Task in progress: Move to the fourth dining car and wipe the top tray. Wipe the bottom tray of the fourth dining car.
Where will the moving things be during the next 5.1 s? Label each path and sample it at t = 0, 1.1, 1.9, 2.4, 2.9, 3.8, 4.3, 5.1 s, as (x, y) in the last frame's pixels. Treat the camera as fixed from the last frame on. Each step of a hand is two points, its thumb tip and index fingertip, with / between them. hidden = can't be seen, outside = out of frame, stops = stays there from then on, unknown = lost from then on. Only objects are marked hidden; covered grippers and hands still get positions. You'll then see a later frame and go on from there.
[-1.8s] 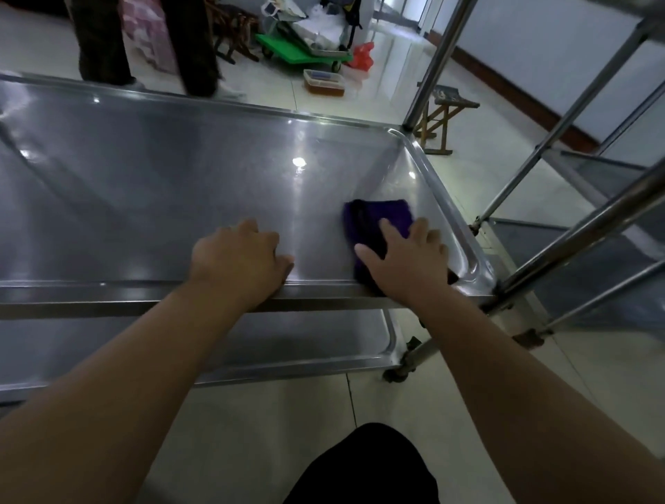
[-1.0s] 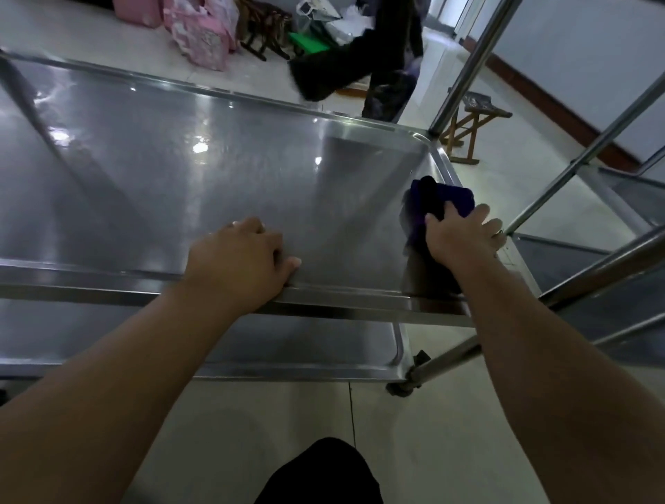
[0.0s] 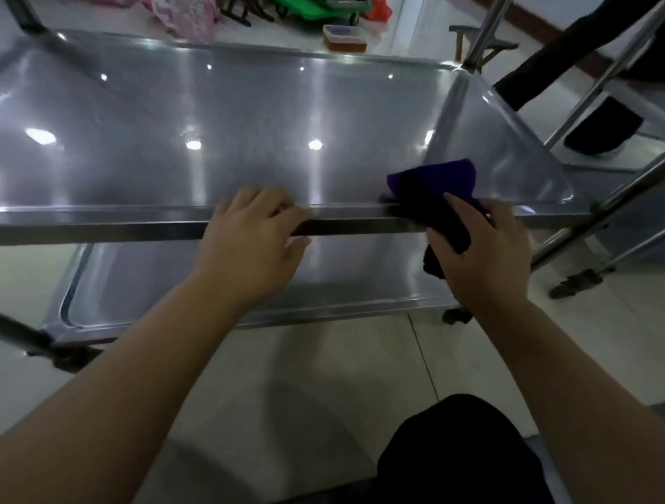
purple towel: (436, 202) (110, 305) (60, 298) (88, 267) (141, 302) (165, 249) (181, 267) (284, 271)
left hand: (305, 234)/(299, 214) (13, 323)/outside outside outside (94, 316)/(77, 308) (130, 315)/(132, 322) (130, 312)/(130, 320) (202, 309)/(201, 298)
right hand: (431, 227)/(451, 193) (112, 312)/(112, 288) (69, 313)/(47, 294) (101, 274)/(86, 256) (153, 315)/(135, 297) (163, 261)/(161, 241) (196, 278)/(181, 259) (275, 279)/(281, 258)

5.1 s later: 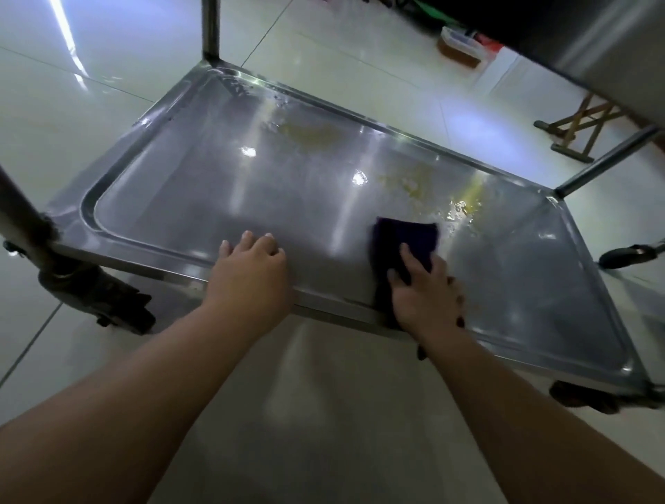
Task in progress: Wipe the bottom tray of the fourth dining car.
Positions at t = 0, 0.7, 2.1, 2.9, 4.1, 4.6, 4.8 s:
purple towel: (403, 260) (403, 269) (456, 290) (528, 304) (550, 282) (590, 322) (562, 320)
left hand: (284, 273)/(281, 256) (337, 267)/(334, 263) (405, 296)/(397, 283) (422, 302)/(405, 290) (452, 303)/(425, 295) (515, 333)/(496, 319) (515, 331)/(494, 325)
right hand: (389, 267)/(402, 241) (417, 289)/(412, 254) (474, 311)/(466, 278) (521, 311)/(530, 288) (559, 291)/(561, 268) (598, 335)/(604, 312) (565, 343)/(568, 313)

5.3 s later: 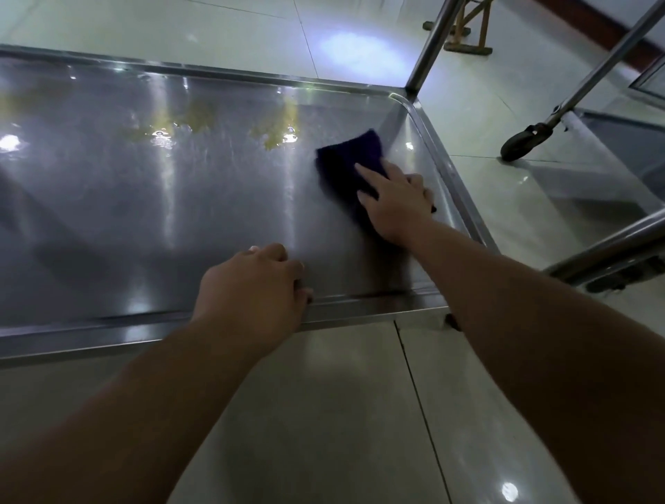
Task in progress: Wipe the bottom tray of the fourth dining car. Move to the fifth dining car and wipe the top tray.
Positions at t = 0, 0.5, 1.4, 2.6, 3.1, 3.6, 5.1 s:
purple towel: (354, 175) (347, 196) (333, 271) hidden hidden hidden hidden
left hand: (311, 279)/(300, 272) (311, 283)/(304, 268) (78, 379)/(91, 318) unknown
right hand: (362, 189)/(361, 162) (363, 215)/(355, 183) (295, 298)/(333, 263) unknown

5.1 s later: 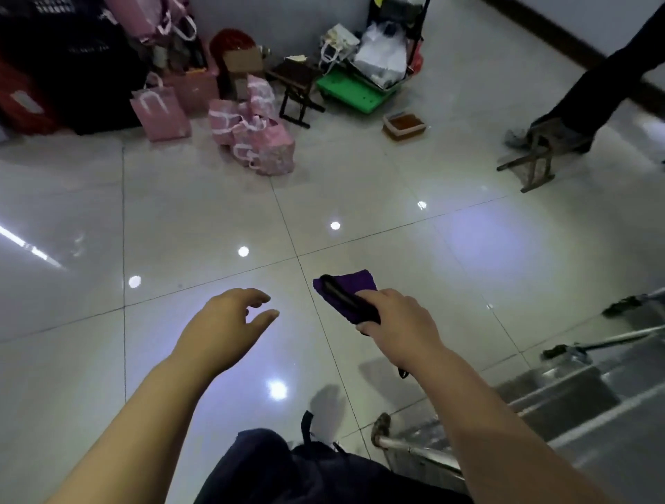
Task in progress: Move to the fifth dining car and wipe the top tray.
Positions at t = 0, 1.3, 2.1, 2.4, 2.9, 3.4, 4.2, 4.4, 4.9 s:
purple towel: (348, 294) (624, 295) (560, 327) (537, 352) (576, 370) (584, 369) (592, 399) (581, 401) (556, 424)
left hand: (277, 307)/(271, 293) (618, 241)/(613, 244) (587, 296)/(587, 300) (553, 319)/(554, 324) (587, 339)/(602, 339) (598, 344)/(614, 343) (594, 343)/(604, 339) (578, 349)/(584, 349) (556, 363)/(558, 365)
right hand: (359, 319)/(355, 293) (610, 293)/(622, 299) (550, 317)/(558, 332) (528, 342)/(537, 357) (563, 363)/(580, 376) (577, 358)/(590, 372) (586, 396)/(599, 406) (580, 395)/(591, 409) (558, 417)/(567, 434)

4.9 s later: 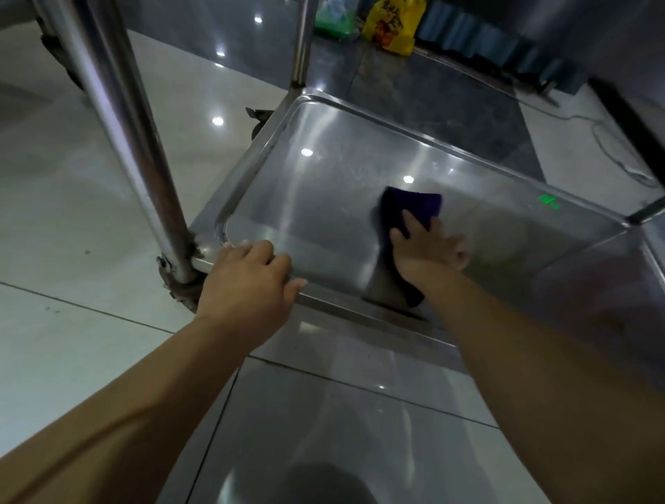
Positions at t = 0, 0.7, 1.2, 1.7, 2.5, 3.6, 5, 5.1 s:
purple towel: (409, 227) (396, 271) (447, 291) (426, 251) (489, 267) (514, 274) (603, 300) (617, 310)
left hand: (299, 277)/(281, 272) (330, 290)/(302, 280) (338, 282)/(327, 283) (393, 296)/(386, 282) (397, 297)/(382, 293) (479, 324)/(462, 303) (568, 358)/(549, 334) (567, 357)/(553, 332)
right hand: (396, 228)/(405, 208) (417, 295)/(406, 266) (466, 313)/(455, 283) (443, 272)/(434, 244) (485, 284)/(488, 258) (524, 297)/(514, 270) (614, 322)/(608, 298) (637, 328)/(632, 303)

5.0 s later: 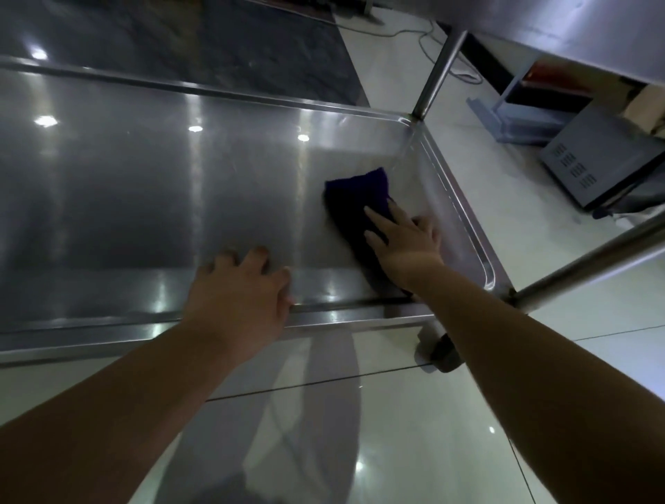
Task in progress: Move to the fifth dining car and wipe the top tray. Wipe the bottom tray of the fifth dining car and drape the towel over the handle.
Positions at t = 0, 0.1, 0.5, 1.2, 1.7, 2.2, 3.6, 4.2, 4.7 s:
purple towel: (359, 210) (381, 216) (351, 189) (372, 263) (154, 278) (47, 441) hidden hidden hidden
left hand: (291, 293)/(284, 271) (293, 293)/(291, 266) (308, 301)/(293, 262) (220, 330)/(208, 298) (0, 362)/outside outside unknown
right hand: (371, 231)/(368, 206) (399, 228)/(395, 203) (359, 207)/(356, 185) (383, 285)/(387, 260) (144, 338)/(175, 285) outside/(106, 422) unknown

